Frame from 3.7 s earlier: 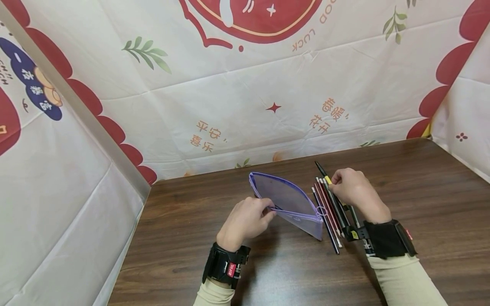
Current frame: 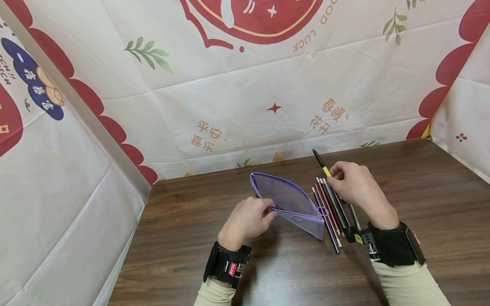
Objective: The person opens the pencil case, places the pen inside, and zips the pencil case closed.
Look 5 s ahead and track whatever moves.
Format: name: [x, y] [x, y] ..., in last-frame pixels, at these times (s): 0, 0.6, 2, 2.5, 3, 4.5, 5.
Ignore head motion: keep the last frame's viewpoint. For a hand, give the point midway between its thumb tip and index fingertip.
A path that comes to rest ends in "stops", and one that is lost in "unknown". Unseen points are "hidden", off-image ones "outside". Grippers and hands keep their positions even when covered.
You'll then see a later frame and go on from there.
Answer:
yellow and black pen: [328, 175] [329, 173] [329, 167] [330, 165] [330, 164] [331, 161] [330, 160]
right hand: [337, 178] [338, 176] [338, 171] [339, 170] [339, 169] [340, 165] [338, 165]

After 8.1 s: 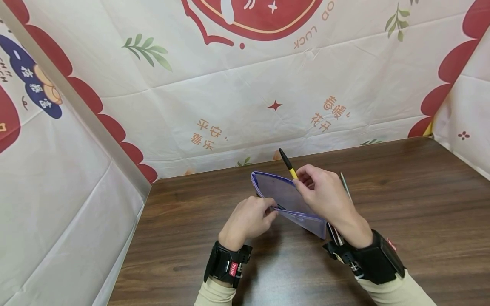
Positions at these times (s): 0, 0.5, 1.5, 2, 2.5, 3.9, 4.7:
yellow and black pen: [295, 176] [294, 178] [293, 183] [293, 185] hidden [291, 209] [291, 209]

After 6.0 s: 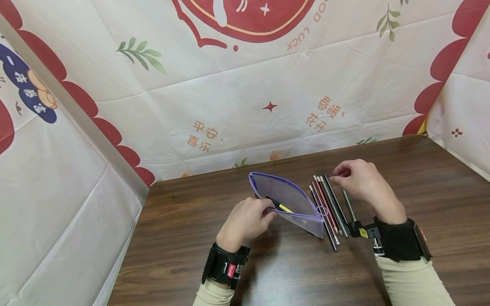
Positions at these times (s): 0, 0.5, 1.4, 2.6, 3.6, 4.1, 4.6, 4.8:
teal pencil: [348, 201] [348, 201] [348, 201] [348, 201] [346, 201] [342, 199] [339, 195] [338, 193]
right hand: [340, 179] [345, 179] [350, 185] [352, 195] [353, 196] [349, 197] [346, 194] [343, 192]

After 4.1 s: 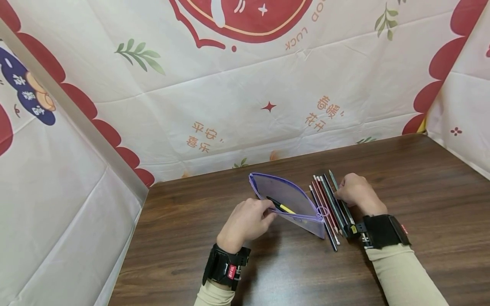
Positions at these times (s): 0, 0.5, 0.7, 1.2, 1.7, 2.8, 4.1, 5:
teal pencil: [341, 199] [339, 194] [337, 193] [336, 190] [336, 189] [333, 180] [334, 172] [329, 167]
right hand: [349, 196] [345, 194] [343, 192] [340, 188] [339, 185] [338, 176] [342, 168] [337, 163]

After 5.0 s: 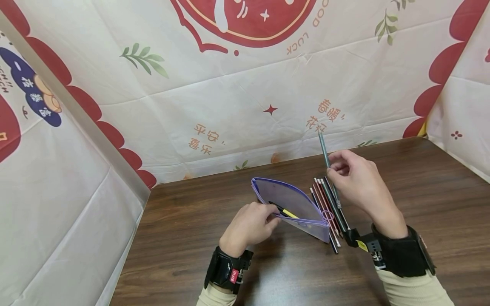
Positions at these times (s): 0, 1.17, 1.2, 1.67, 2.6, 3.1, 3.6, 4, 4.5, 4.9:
teal pencil: [329, 169] [323, 166] [323, 166] [316, 165] [301, 173] [296, 176] [292, 180] [292, 185] [292, 191] [292, 193]
right hand: [338, 165] [330, 163] [330, 163] [323, 164] [308, 172] [303, 177] [300, 181] [299, 186] [298, 191] [298, 193]

